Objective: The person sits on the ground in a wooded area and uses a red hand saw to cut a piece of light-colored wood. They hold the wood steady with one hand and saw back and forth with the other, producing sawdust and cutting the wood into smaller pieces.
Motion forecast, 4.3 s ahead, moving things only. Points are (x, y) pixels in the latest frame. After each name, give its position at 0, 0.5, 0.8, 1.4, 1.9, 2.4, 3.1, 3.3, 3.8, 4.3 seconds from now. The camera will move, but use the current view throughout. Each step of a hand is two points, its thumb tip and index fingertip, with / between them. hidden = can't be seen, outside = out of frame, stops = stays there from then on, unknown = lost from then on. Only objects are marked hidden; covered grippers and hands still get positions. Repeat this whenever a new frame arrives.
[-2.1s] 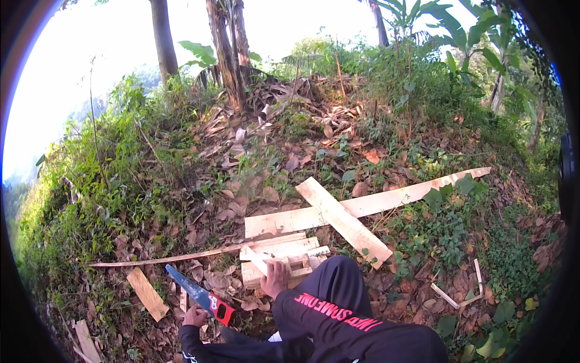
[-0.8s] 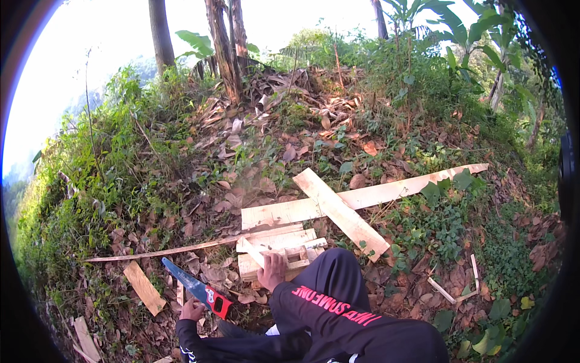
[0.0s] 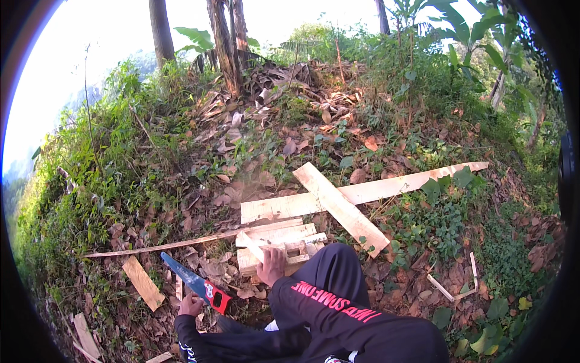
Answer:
left hand: (201, 299)/(196, 296) (200, 300)/(195, 296) (202, 300)/(196, 296) (213, 301)/(209, 301) (220, 304)/(218, 311) (220, 304)/(218, 311) (217, 299)/(212, 293) (218, 300)/(215, 295) stops

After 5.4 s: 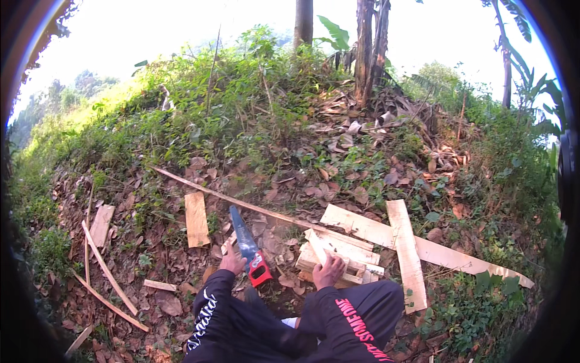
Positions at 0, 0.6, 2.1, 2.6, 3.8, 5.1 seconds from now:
hand saw with red handle: (247, 246) (247, 246) (247, 246) (247, 246) (246, 247) (234, 254)
left hand: (246, 259)/(224, 240) (233, 244)/(210, 226) (242, 248)/(229, 229) (241, 247)/(225, 226) (264, 278)/(259, 270) (231, 270)/(239, 282)
right hand: (320, 266)/(329, 255) (321, 267)/(329, 256) (321, 266)/(329, 254) (320, 266)/(328, 256) (316, 266)/(324, 256) (316, 244)/(320, 247)

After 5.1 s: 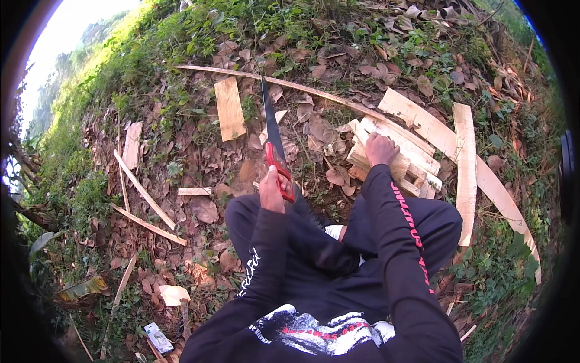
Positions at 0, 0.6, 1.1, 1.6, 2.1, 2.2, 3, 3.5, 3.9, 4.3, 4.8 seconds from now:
hand saw with red handle: (275, 143) (348, 134) (347, 147) (347, 160) (346, 167) (348, 165) (348, 163) (352, 160) (351, 160) (349, 160) (346, 176)
left hand: (271, 165)/(280, 179) (341, 168)/(345, 185) (340, 180)/(342, 196) (338, 186)/(336, 201) (349, 215)/(346, 207) (349, 213)/(346, 207) (344, 208)/(343, 205) (348, 205)/(345, 200) (346, 204)/(343, 201) (343, 204)/(341, 202) (348, 216)/(346, 216)
right hand: (375, 132)/(378, 137) (373, 134)/(374, 143) (373, 134)/(374, 142) (370, 128)/(374, 141) (358, 166)/(370, 136) (360, 169)/(369, 134) (359, 160)/(370, 128) (364, 165)/(368, 127) (364, 164)/(370, 125) (363, 168)/(368, 129) (361, 164)/(359, 128)

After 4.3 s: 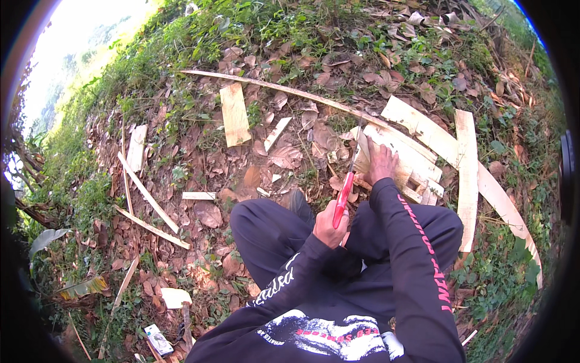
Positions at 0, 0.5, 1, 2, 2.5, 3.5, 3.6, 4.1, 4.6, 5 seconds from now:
hand saw with red handle: (352, 168) (350, 182) (351, 176) (355, 139) (356, 134) (352, 144) (346, 173) (344, 181) stops
left hand: (345, 211)/(343, 209) (350, 223)/(348, 223) (350, 217)/(348, 216) (352, 169)/(351, 171) (354, 163)/(351, 167) (346, 180)/(346, 183) (337, 216)/(337, 215) (333, 226)/(335, 221) (332, 221)/(335, 213) (336, 223)/(338, 214)
right hand: (366, 176)/(370, 137) (363, 172)/(362, 136) (363, 170)/(362, 134) (359, 164)/(359, 131) (360, 160)/(360, 129) (363, 160)/(361, 129) (363, 160)/(362, 129) stops

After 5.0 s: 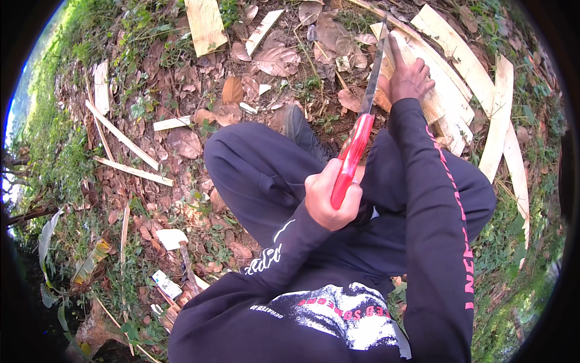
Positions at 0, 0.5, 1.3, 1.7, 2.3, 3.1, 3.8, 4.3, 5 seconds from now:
hand saw with red handle: (368, 107) (367, 99) (362, 101) (358, 97) (373, 63) (361, 92) (379, 52) (364, 81) (386, 34)
left hand: (352, 173)/(355, 161) (353, 173)/(354, 166) (341, 171)/(345, 162) (332, 166)/(340, 158) (352, 118)/(357, 117) (331, 159)/(336, 151) (361, 101)/(359, 103) (342, 144)/(341, 142) (371, 72)/(367, 75)
right hand: (383, 76)/(391, 37) (382, 72)/(391, 34) (379, 74)/(389, 35) (378, 75)/(387, 38) (377, 74)/(386, 36) (379, 70)/(388, 34) (375, 67)/(388, 32) stops

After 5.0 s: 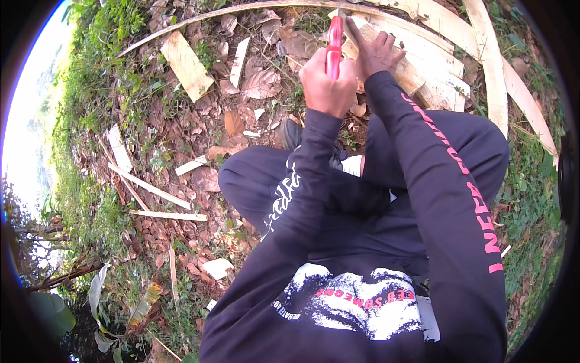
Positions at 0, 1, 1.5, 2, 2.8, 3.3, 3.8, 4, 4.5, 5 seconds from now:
hand saw with red handle: (337, 25) (338, 50) (337, 65) (335, 73) (343, 79) (342, 64) (191, 64) (206, 54) (272, 49) (272, 48)
short narrow strip of pale wood: (352, 36) (355, 37) (356, 37) (354, 36) (363, 31) (365, 20) (370, 39) (379, 68) (374, 54) (369, 49)
left hand: (338, 66)/(336, 70) (337, 103)/(339, 105) (336, 125)/(338, 121) (332, 134)/(334, 132) (356, 141)/(351, 123) (353, 124)/(348, 125) (226, 112)/(230, 108) (234, 114)/(242, 95) (275, 93)/(289, 107) (272, 95)/(285, 108)
right hand: (351, 56)/(346, 19) (363, 49)/(351, 16) (357, 55)/(351, 19) (357, 54)/(350, 18) (364, 53)/(360, 17) (364, 51)/(363, 12) (369, 50)/(372, 25) (378, 58)/(381, 31) (376, 75)/(382, 34) (370, 58)/(370, 25)

